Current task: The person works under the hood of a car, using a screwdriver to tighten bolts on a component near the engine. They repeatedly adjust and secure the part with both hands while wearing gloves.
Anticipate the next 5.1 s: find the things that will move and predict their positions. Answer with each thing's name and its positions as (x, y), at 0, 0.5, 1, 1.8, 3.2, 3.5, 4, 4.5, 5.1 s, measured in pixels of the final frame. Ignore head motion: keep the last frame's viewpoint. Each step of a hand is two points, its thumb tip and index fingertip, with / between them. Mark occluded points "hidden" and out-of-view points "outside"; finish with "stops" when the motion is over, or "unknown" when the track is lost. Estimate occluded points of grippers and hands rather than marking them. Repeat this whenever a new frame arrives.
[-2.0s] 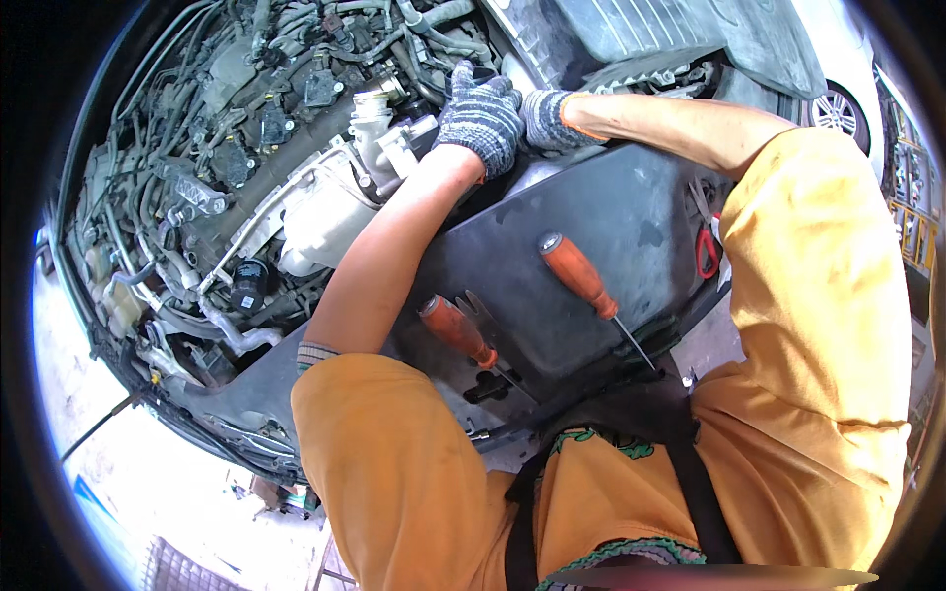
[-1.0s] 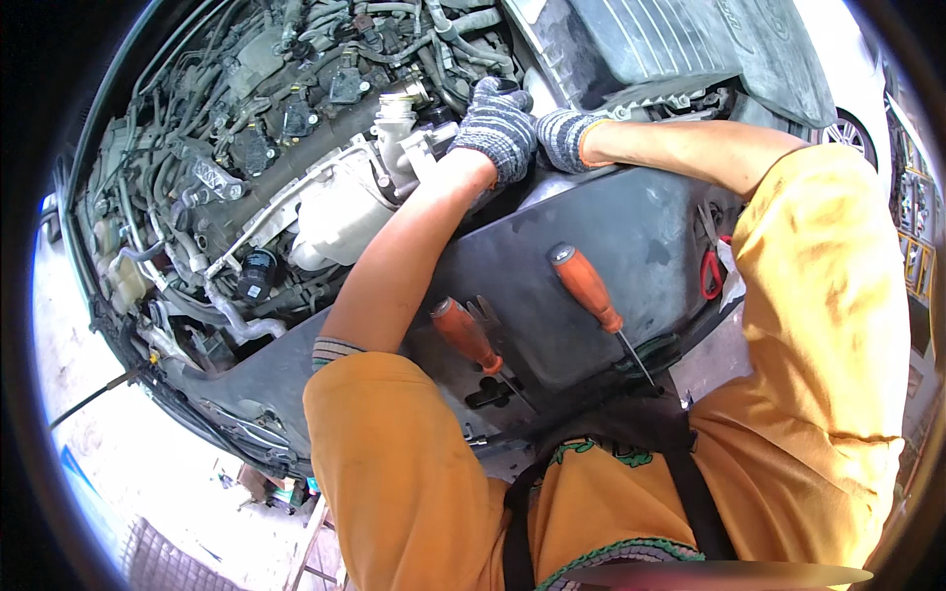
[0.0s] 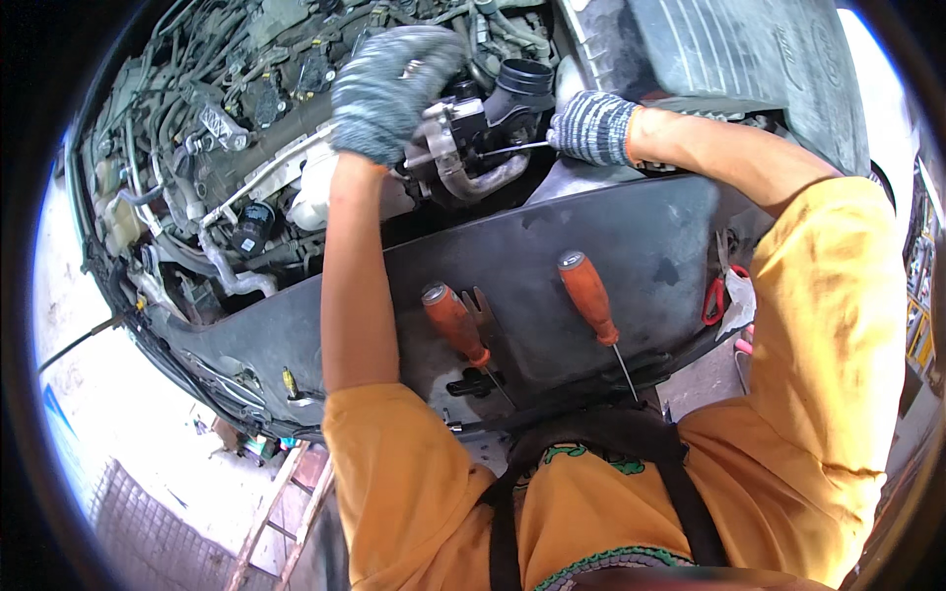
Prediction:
left hand: (459, 65)/(456, 50) (441, 59)/(434, 43) (432, 47)/(424, 44) (433, 42)/(424, 39) (428, 41)/(420, 42) (432, 36)/(424, 37) (432, 45)/(421, 38) (444, 66)/(433, 54) (434, 70)/(429, 59)
right hand: (562, 140)/(569, 136) (576, 149)/(576, 139) (581, 138)/(583, 135) (566, 149)/(566, 142) (599, 151)/(595, 143) (570, 153)/(572, 153) (539, 164)/(531, 156) (541, 148)/(550, 140) (544, 136)/(546, 146)

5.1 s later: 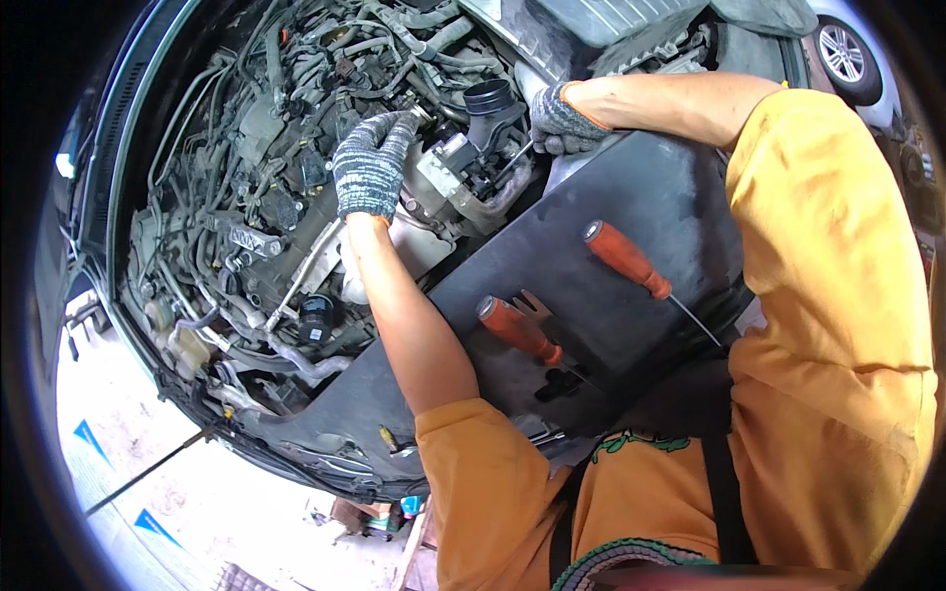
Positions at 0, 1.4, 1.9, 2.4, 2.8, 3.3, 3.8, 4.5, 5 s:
slim silver metal wrench: (516, 158) (524, 158) (514, 165) (516, 164) (514, 165) hidden hidden (548, 146) (528, 156)
left hand: (416, 119)/(409, 112) (433, 108)/(423, 106) (435, 102)/(422, 100) (438, 98)/(425, 96) (485, 113)/(473, 106) (519, 152)/(507, 137) (518, 149)/(507, 135) (521, 145)/(506, 140) (481, 101)/(472, 93)
right hand: (541, 137)/(546, 144) (547, 138)/(565, 147) (530, 157)/(553, 157) (534, 155)/(554, 146) (521, 161)/(542, 147) (524, 165)/(518, 152) (530, 164)/(522, 152) (577, 141)/(574, 138) (579, 134)/(577, 135)

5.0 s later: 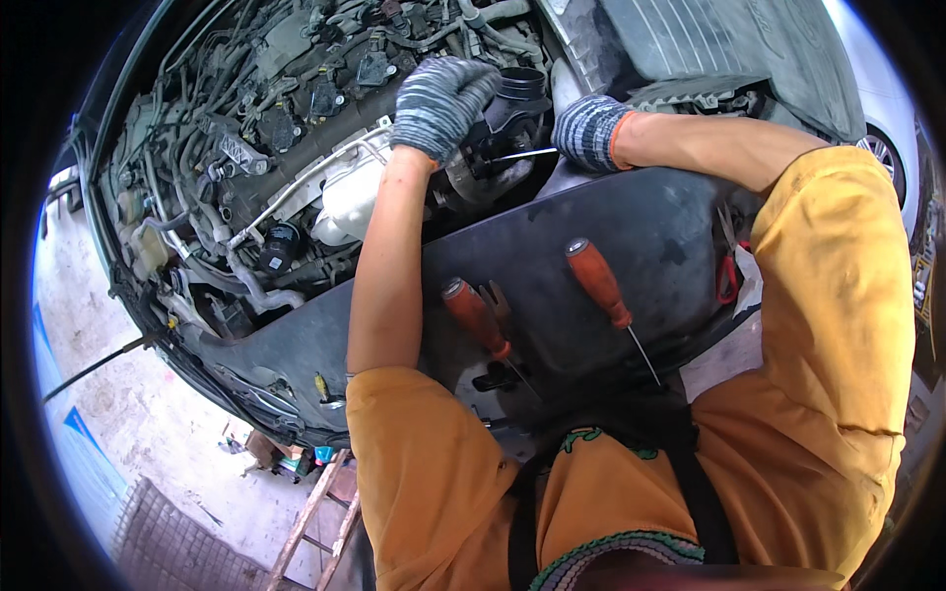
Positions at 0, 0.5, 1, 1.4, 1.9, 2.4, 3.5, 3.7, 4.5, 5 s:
slim silver metal wrench: (526, 154) hidden hidden hidden (565, 139) hidden hidden hidden hidden hidden
left hand: (499, 89)/(493, 78) (546, 136)/(550, 128) (549, 146)/(546, 137) (551, 142)/(551, 128) (552, 139)/(552, 128) (548, 138)/(546, 131) (549, 134)/(551, 127) (549, 135)/(554, 122) (556, 129)/(561, 116) (549, 143)/(544, 138)
right hand: (581, 148)/(579, 147) (579, 149)/(585, 146) (560, 148)/(575, 159) (567, 148)/(564, 144) (575, 143)/(579, 135) (581, 141)/(585, 140) (581, 145)/(582, 140) (571, 127)/(573, 123) (565, 136)/(568, 127) (552, 149)/(578, 156)

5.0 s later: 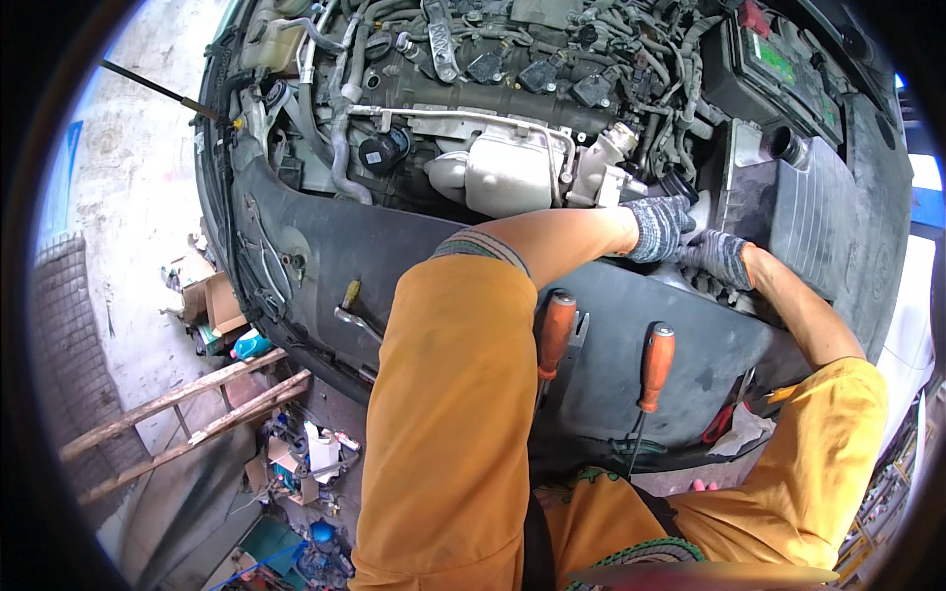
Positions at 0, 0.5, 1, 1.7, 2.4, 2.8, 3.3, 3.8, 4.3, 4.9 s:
left hand: (664, 244)/(662, 237) (671, 242)/(670, 236) (674, 244)/(675, 236) (638, 108)/(633, 107) (649, 115)/(636, 115) (636, 105)/(626, 105) (640, 117)/(628, 109) (645, 110)/(632, 109) (646, 110)/(636, 110) (653, 107)/(639, 99)
right hand: (671, 251)/(682, 269) (674, 256)/(670, 245) (674, 257)/(671, 250) (676, 256)/(676, 252) (674, 254)/(676, 248) (681, 254)/(683, 252) (688, 254)/(679, 245) (678, 257)/(677, 258) (676, 247)/(675, 243) (670, 243)/(670, 240)

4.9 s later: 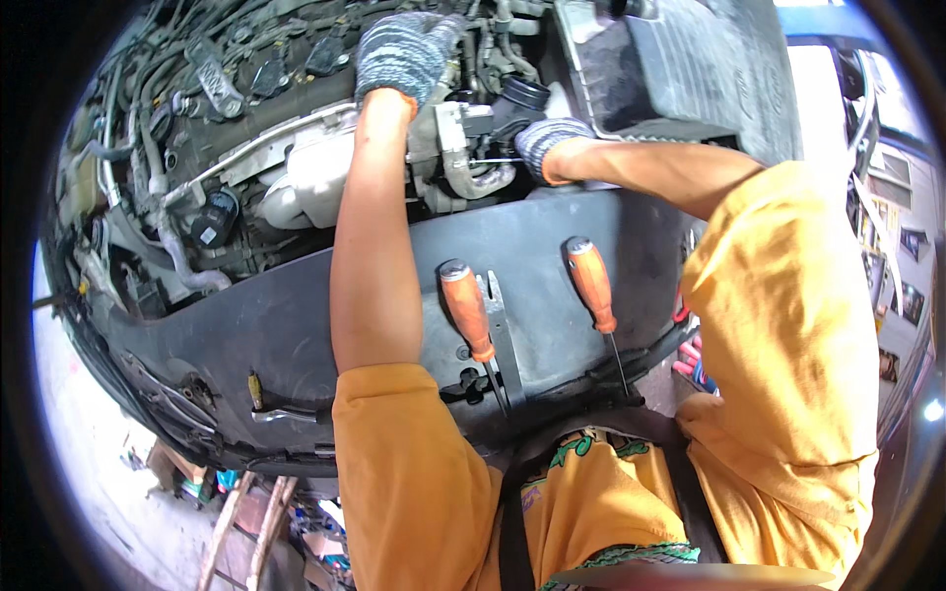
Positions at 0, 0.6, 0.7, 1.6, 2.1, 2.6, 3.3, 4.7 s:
left hand: (461, 24)/(443, 25) (455, 24)/(444, 33) (454, 25)/(443, 32) (457, 25)/(443, 35) (453, 26)/(439, 37) (454, 27)/(440, 39) (457, 30)/(442, 40) (459, 33)/(444, 46)
right hand: (541, 153)/(539, 150) (556, 168)/(557, 168) (558, 168)/(555, 171) (554, 178)/(547, 175) (545, 161)/(538, 158) (540, 159)/(540, 158) (537, 163)/(543, 177) (514, 164)/(529, 158)

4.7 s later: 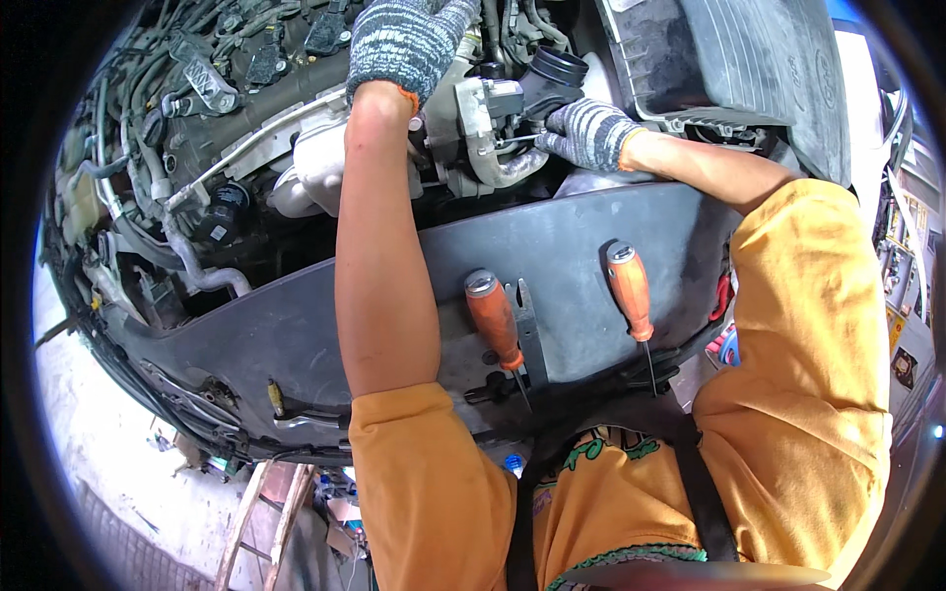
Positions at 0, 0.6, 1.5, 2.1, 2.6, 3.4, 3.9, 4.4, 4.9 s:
slim silver metal wrench: (523, 137) (548, 116) (524, 143) hidden hidden hidden hidden hidden hidden
left hand: (469, 2)/(453, 16) (481, 16)/(456, 16) (484, 21)/(462, 26) (485, 20)/(464, 23) (487, 21)/(463, 22) (536, 123)/(520, 105) (521, 98)/(519, 87) (507, 79)/(504, 68) (537, 166)/(503, 153)
right hand: (542, 142)/(558, 135) (593, 115)/(585, 101) (540, 124)/(547, 114) (532, 121)/(531, 120) (529, 116)/(534, 112) (515, 124)/(535, 122) (529, 130)/(532, 127) (505, 124)/(500, 97) (522, 142)/(521, 137)

